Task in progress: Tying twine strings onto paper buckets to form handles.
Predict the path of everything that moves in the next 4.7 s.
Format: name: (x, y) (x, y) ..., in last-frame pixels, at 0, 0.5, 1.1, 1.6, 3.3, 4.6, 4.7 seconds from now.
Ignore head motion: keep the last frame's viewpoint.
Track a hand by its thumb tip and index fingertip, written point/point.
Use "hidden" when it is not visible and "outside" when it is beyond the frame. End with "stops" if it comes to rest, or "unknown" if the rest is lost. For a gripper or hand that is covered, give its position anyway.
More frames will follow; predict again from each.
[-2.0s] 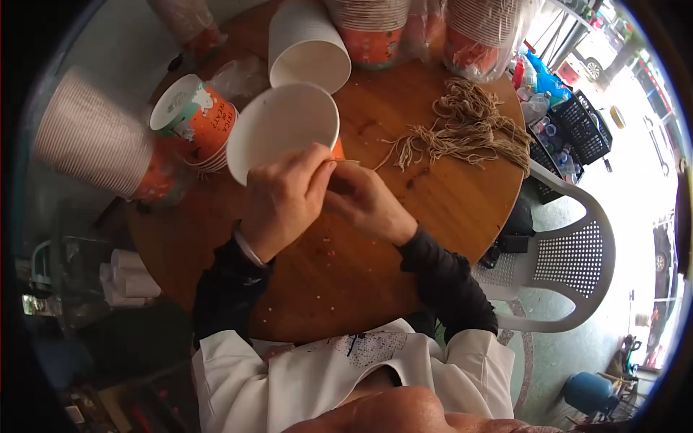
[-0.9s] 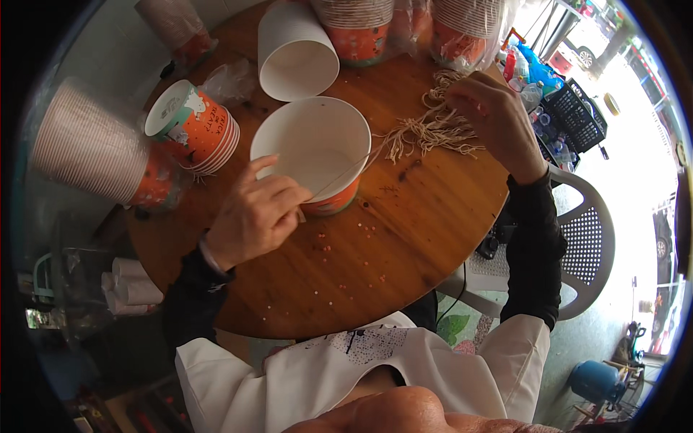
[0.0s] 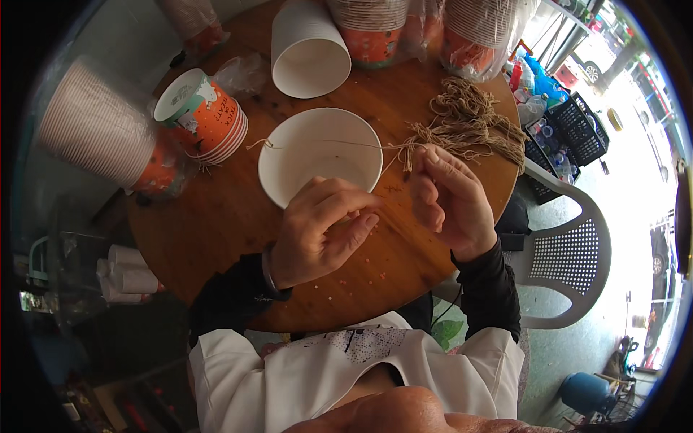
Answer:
orange printed paper bucket: (321, 158) (321, 158) (321, 158) (324, 156) (323, 152) (336, 145) (329, 147)
piece of tan twine: (368, 146) (377, 172) (378, 179) (377, 191) (327, 120) (338, 129) (334, 130)
left hand: (376, 220)/(377, 208) (396, 227)/(395, 216) (388, 210)/(376, 212) (375, 194)/(366, 190) (329, 183)/(330, 158) (331, 180)/(333, 163) (326, 181)/(326, 162)
right hand: (436, 150)/(423, 166) (435, 179)/(425, 195) (435, 178)/(423, 171) (386, 197)/(387, 191) (360, 181)/(367, 174) (342, 193)/(344, 179) (337, 190)/(337, 180)

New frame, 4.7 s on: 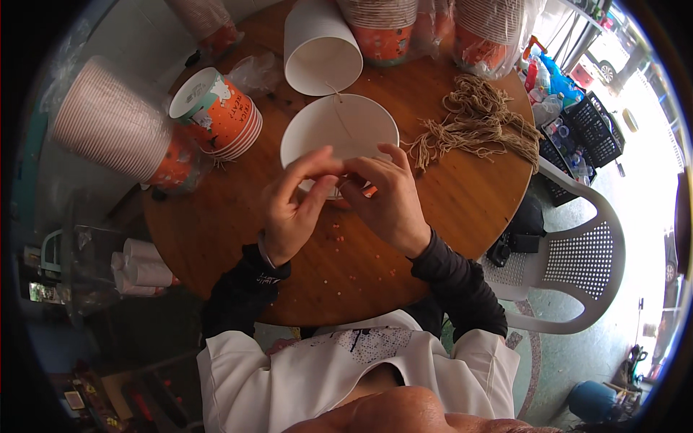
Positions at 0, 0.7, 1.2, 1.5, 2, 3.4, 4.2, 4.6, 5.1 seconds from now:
orange printed paper bucket: (340, 143) (330, 147) (338, 151) (336, 149) (335, 153) (348, 159) stops
piece of tan twine: (343, 126) (340, 152) (345, 162) (343, 170) (335, 172) (344, 165) (352, 161) (358, 160) (344, 161)
left hand: (334, 176)/(334, 157) (327, 175)/(328, 170) (338, 184)/(341, 181) (338, 184)/(342, 180) (325, 187)/(321, 187) (325, 186)/(321, 160) (328, 188)/(325, 183) (330, 187)/(332, 180) (322, 185)/(335, 186)
right hand: (347, 185)/(346, 175) (359, 195)/(346, 166) (363, 162)/(355, 147) (360, 184)/(360, 170) (367, 172)/(370, 166) (348, 181)/(343, 166) (349, 194)/(352, 188) (351, 194)/(353, 188) (349, 198)/(346, 188)

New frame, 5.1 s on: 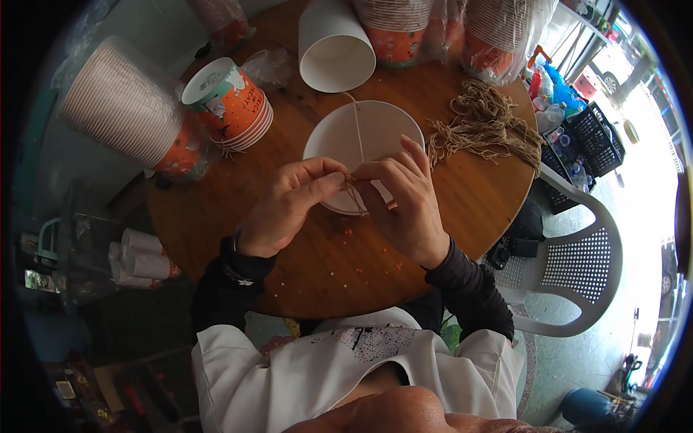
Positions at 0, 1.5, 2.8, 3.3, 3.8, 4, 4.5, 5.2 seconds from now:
orange printed paper bucket: (364, 154) (368, 162) (375, 163) (370, 156) (261, 69) (203, 81) (220, 96) (220, 96)
piece of tan twine: (361, 152) (373, 161) (432, 144) (367, 222) hidden hidden hidden hidden
left hand: (338, 173)/(350, 175) (353, 214)/(349, 212) (362, 214)/(360, 214) (359, 211)/(362, 204) (216, 113)/(217, 114) (200, 119)/(200, 119) (208, 129)/(196, 121) (298, 95)/(291, 86)
right hand: (363, 187)/(362, 177) (385, 169)/(387, 163) (450, 154)/(445, 136) (422, 217)/(415, 199) (428, 216)/(423, 202) (425, 215)/(420, 202) (446, 202)/(444, 188) (443, 108)/(442, 101)

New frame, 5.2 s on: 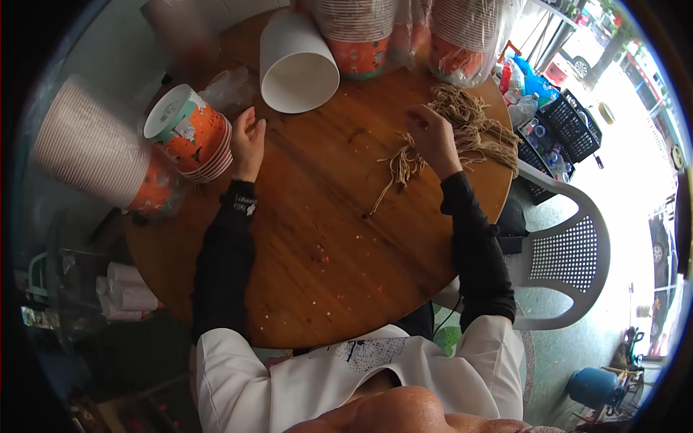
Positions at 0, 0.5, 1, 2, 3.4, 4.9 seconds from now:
orange printed paper bucket: (300, 81) (300, 81) (296, 85) (295, 142) (426, 108) (426, 108)
piece of tan twine: (382, 197) (382, 197) (382, 197) (385, 196) (406, 149) (353, 166)
left hand: (265, 118)/(257, 109) (276, 101)/(267, 103) (271, 108)/(266, 105) (266, 180)/(255, 161) (346, 171)/(347, 166) (339, 154)/(344, 169)
right hand: (414, 120)/(412, 112) (355, 82)/(362, 76) (340, 82)/(340, 68) (395, 161)/(398, 155) (366, 159)/(363, 154) (362, 165)/(362, 165)

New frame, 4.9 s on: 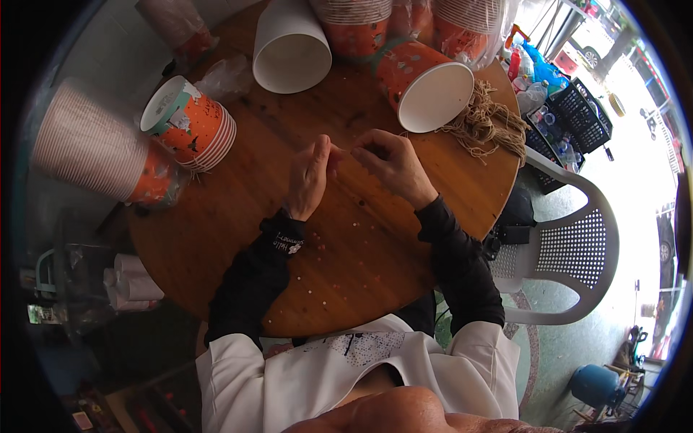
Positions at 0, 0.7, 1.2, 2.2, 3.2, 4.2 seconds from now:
orange printed paper bucket: (423, 86) (423, 86) (423, 86) (333, 100) (338, 110) (343, 110)
piece of tan twine: (346, 150) (362, 146) (368, 138) (380, 123) stops
left hand: (333, 139)/(340, 154) (357, 148)/(354, 146) (372, 160)/(374, 144) (338, 153)/(334, 143) (314, 160)/(314, 156) (321, 162)/(319, 151)
right hand: (357, 150)/(358, 150) (376, 146)/(377, 142) (495, 81)/(492, 79) (359, 144)/(359, 147) (345, 165)/(347, 168) (341, 164)/(342, 169)

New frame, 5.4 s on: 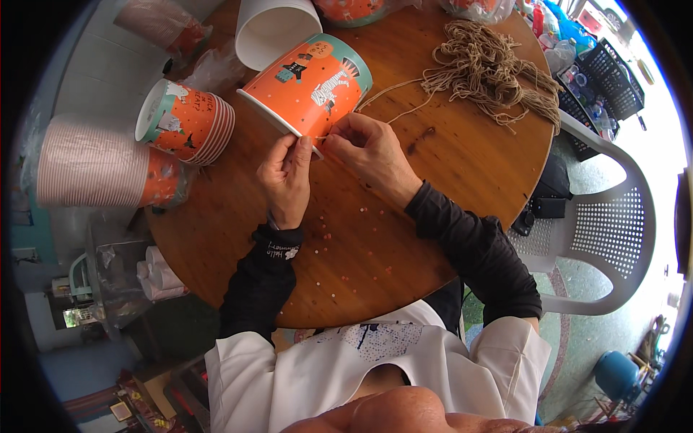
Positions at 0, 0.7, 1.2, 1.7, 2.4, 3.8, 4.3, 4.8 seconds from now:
orange printed paper bucket: (307, 92) (308, 95) (299, 94) (286, 100) (290, 94) (293, 111) (286, 114) (285, 114)
piece of tan twine: (379, 95) (379, 94) (376, 96) (362, 112) (360, 110) (304, 133) (297, 151) (295, 153)
left hand: (308, 138)/(308, 131) (318, 147)/(321, 139) (302, 136)/(306, 127) (307, 161)/(306, 148) (293, 148)/(290, 140) (290, 149)/(302, 146) (276, 158)/(289, 168) (277, 154)/(294, 163)
right hand: (334, 138)/(337, 140) (337, 146)/(340, 143) (336, 150)/(339, 139) (315, 156)/(312, 144) (303, 128)/(303, 128) (320, 131)/(314, 121) (319, 147)/(311, 138) (307, 147)/(306, 138)

